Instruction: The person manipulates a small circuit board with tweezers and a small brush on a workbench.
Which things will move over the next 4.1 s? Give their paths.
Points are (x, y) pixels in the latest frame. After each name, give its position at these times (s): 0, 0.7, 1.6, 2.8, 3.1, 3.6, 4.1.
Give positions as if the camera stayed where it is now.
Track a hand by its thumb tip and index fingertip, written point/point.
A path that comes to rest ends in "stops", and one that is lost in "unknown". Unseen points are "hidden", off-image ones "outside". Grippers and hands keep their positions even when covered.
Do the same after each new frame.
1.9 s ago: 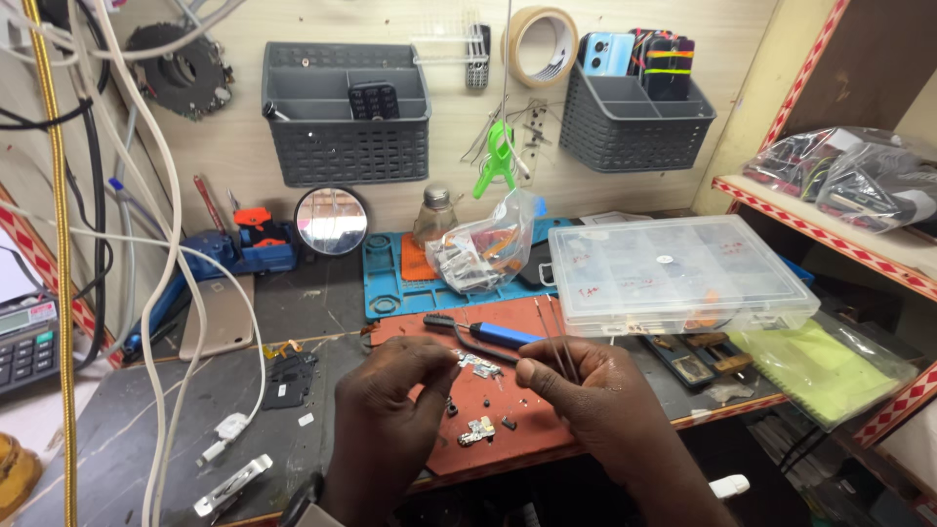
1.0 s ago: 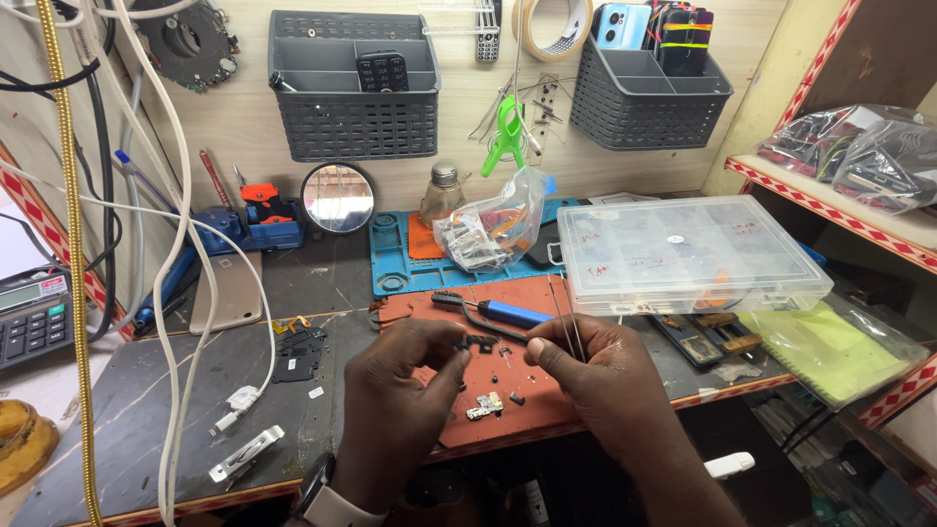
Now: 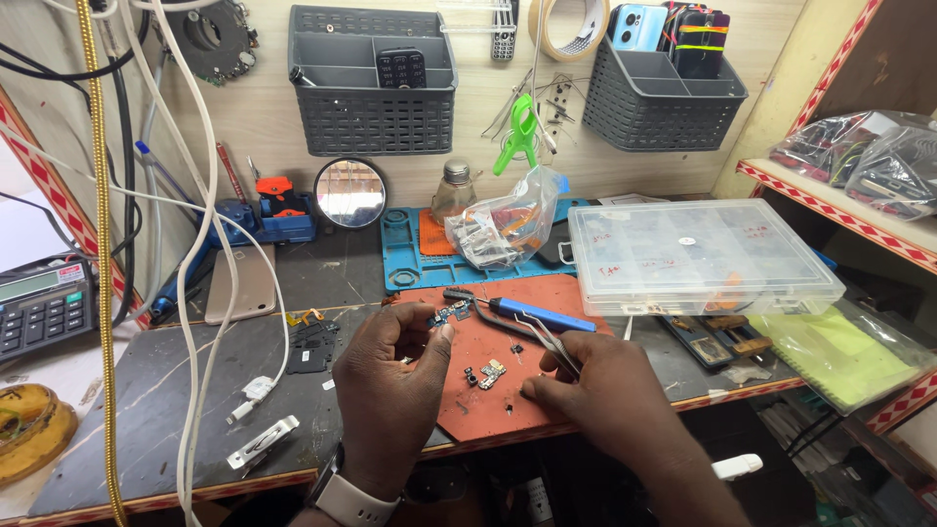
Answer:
small dark circuit board: (451, 312) (458, 318) (474, 394) stops
metal tweezers: (550, 343) (547, 327) (670, 386) (610, 422) (611, 422) (603, 418) (601, 422)
left hand: (448, 328)/(433, 312) (454, 331)/(441, 320) (460, 407)/(454, 377) (459, 411)/(452, 401) stops
right hand: (527, 387)/(558, 378) (517, 344)/(550, 353) (653, 308)/(597, 305) (551, 425)/(543, 404) (550, 427)/(542, 409) (543, 427)/(535, 409) (540, 432)/(533, 413)

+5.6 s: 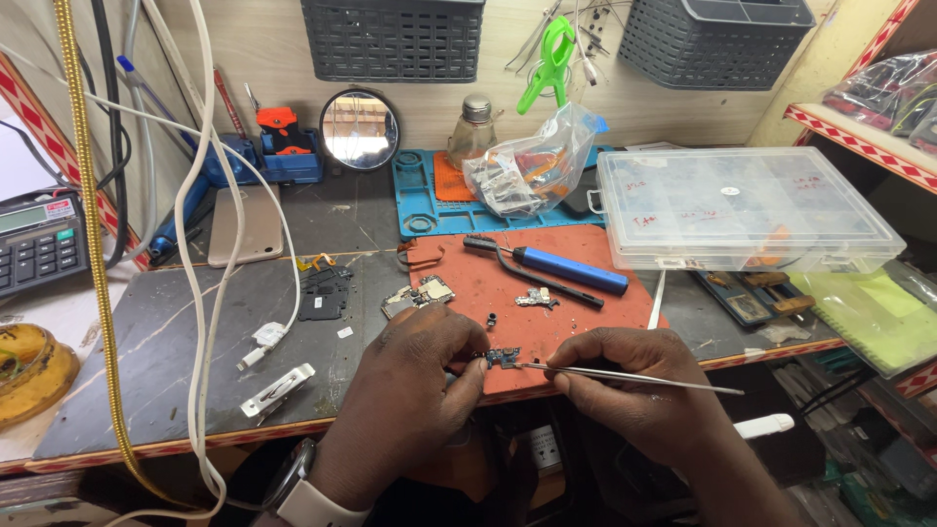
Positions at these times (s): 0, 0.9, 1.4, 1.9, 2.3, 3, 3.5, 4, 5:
metal tweezers: (630, 376) (632, 371) (636, 370) (636, 366) (634, 365) (636, 375) (638, 367) (635, 363) (608, 428)
right hand: (566, 387)/(556, 373) (571, 389)/(560, 375) (569, 386)/(559, 365) (564, 379)/(558, 365) (562, 373)/(555, 363) (559, 373)/(554, 365) (564, 374)/(557, 361) (559, 369)/(553, 361) (537, 385)/(541, 385)

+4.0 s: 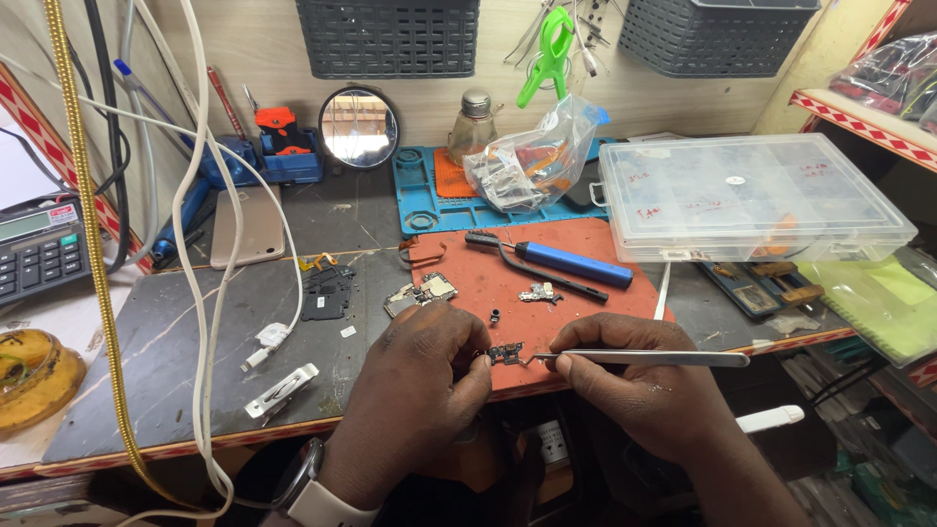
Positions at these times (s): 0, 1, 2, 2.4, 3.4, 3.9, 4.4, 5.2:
small dark circuit board: (504, 353) (503, 353) (505, 352) (499, 347) (513, 321) stops
metal tweezers: (638, 357) (612, 422) (639, 427) (622, 424) (643, 377) (647, 378) (641, 389) (635, 400)
left hand: (484, 363)/(473, 352) (486, 365)/(473, 353) (485, 364)/(472, 354) (485, 346)/(494, 332) (501, 317)/(505, 314) (503, 320)/(507, 316) stops
right hand: (561, 364)/(556, 356) (540, 380)/(543, 381) (563, 389)/(565, 378) (558, 383)/(557, 361) (565, 353)/(557, 339) (569, 351)/(556, 340) (558, 351)/(547, 339) (558, 356)/(562, 338)

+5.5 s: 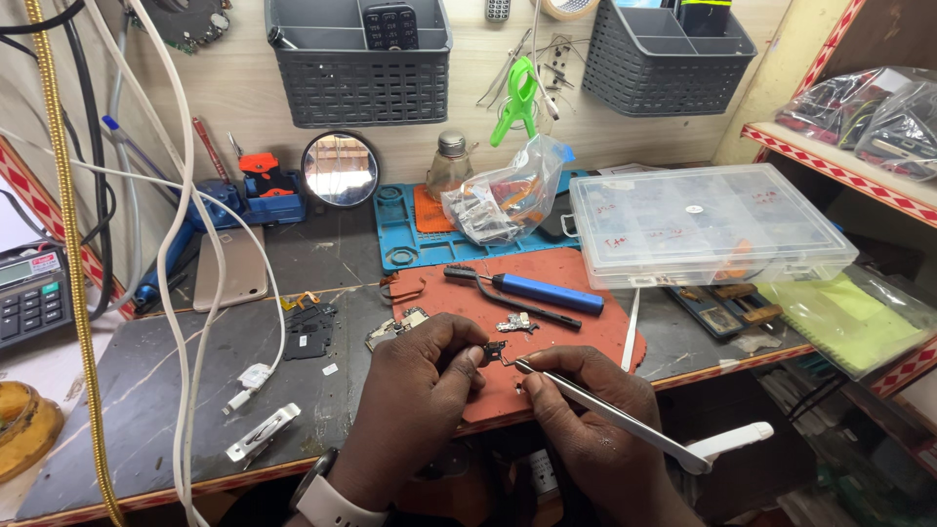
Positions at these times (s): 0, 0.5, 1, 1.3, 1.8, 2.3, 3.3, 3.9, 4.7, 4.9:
metal tweezers: (612, 414) (612, 405) (613, 394) (610, 382) (609, 387) (584, 422) (608, 398) (595, 412) (577, 432) (568, 448)
right hand: (535, 381)/(533, 366) (535, 374)/(531, 368) (535, 370)/(529, 369) (535, 367)/(529, 364) (531, 367)/(531, 362) (524, 370)/(533, 351) (533, 373)/(529, 363) (524, 376)/(527, 365) (515, 380)/(521, 356) (512, 389)/(516, 361)

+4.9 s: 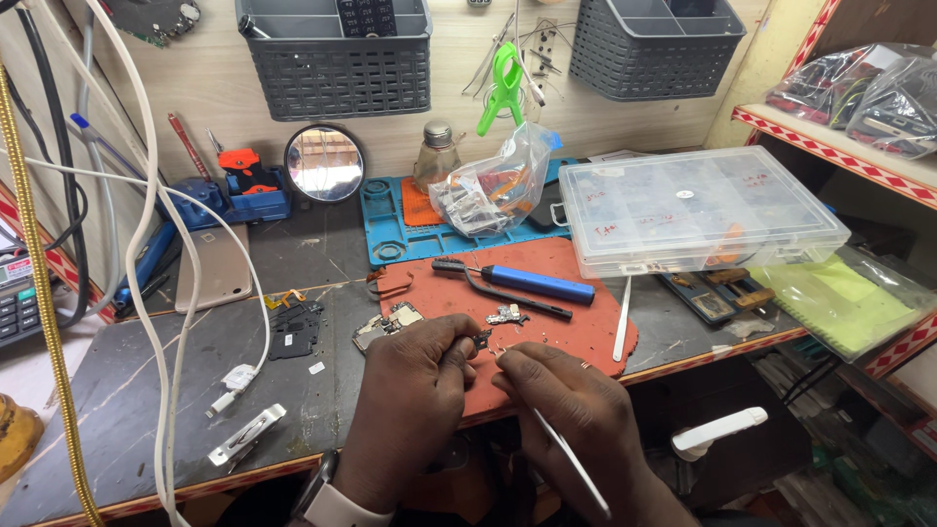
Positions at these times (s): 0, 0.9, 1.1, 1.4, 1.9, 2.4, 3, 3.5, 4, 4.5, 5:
metal tweezers: (559, 442) (595, 397) (598, 396) (597, 396) (597, 398) (599, 398) (583, 418) (543, 453) (536, 454) (598, 398) (588, 402)
right hand: (501, 383)/(505, 355) (519, 379)/(520, 358) (520, 378)/(521, 356) (518, 379)/(517, 359) (519, 381)/(516, 362) (518, 381)/(517, 362) (507, 376)/(509, 362) (492, 384)/(491, 366) (494, 372)/(491, 356) (515, 376)/(516, 349) (510, 379)/(512, 351)

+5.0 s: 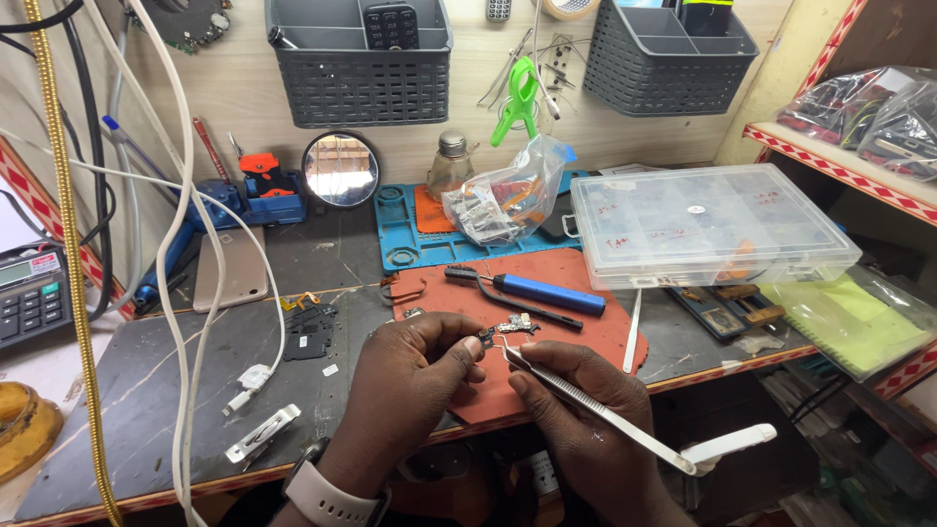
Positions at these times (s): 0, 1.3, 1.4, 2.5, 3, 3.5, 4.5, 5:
metal tweezers: (597, 408) (594, 422) (592, 432) (592, 425) (600, 414) stops
left hand: (475, 343)/(486, 337) (483, 351)/(489, 345) (483, 353)/(488, 347) (475, 342)/(480, 341) (477, 347)/(484, 340) (477, 346)/(482, 342) (468, 335)/(475, 333) (458, 333)/(461, 328)
right hand: (520, 384)/(522, 356) (517, 390)/(521, 363) (514, 391)/(519, 365) (517, 385)/(519, 359) (529, 377)/(523, 360) (522, 387)/(512, 373) (522, 394)/(518, 369) (518, 383)/(526, 357)

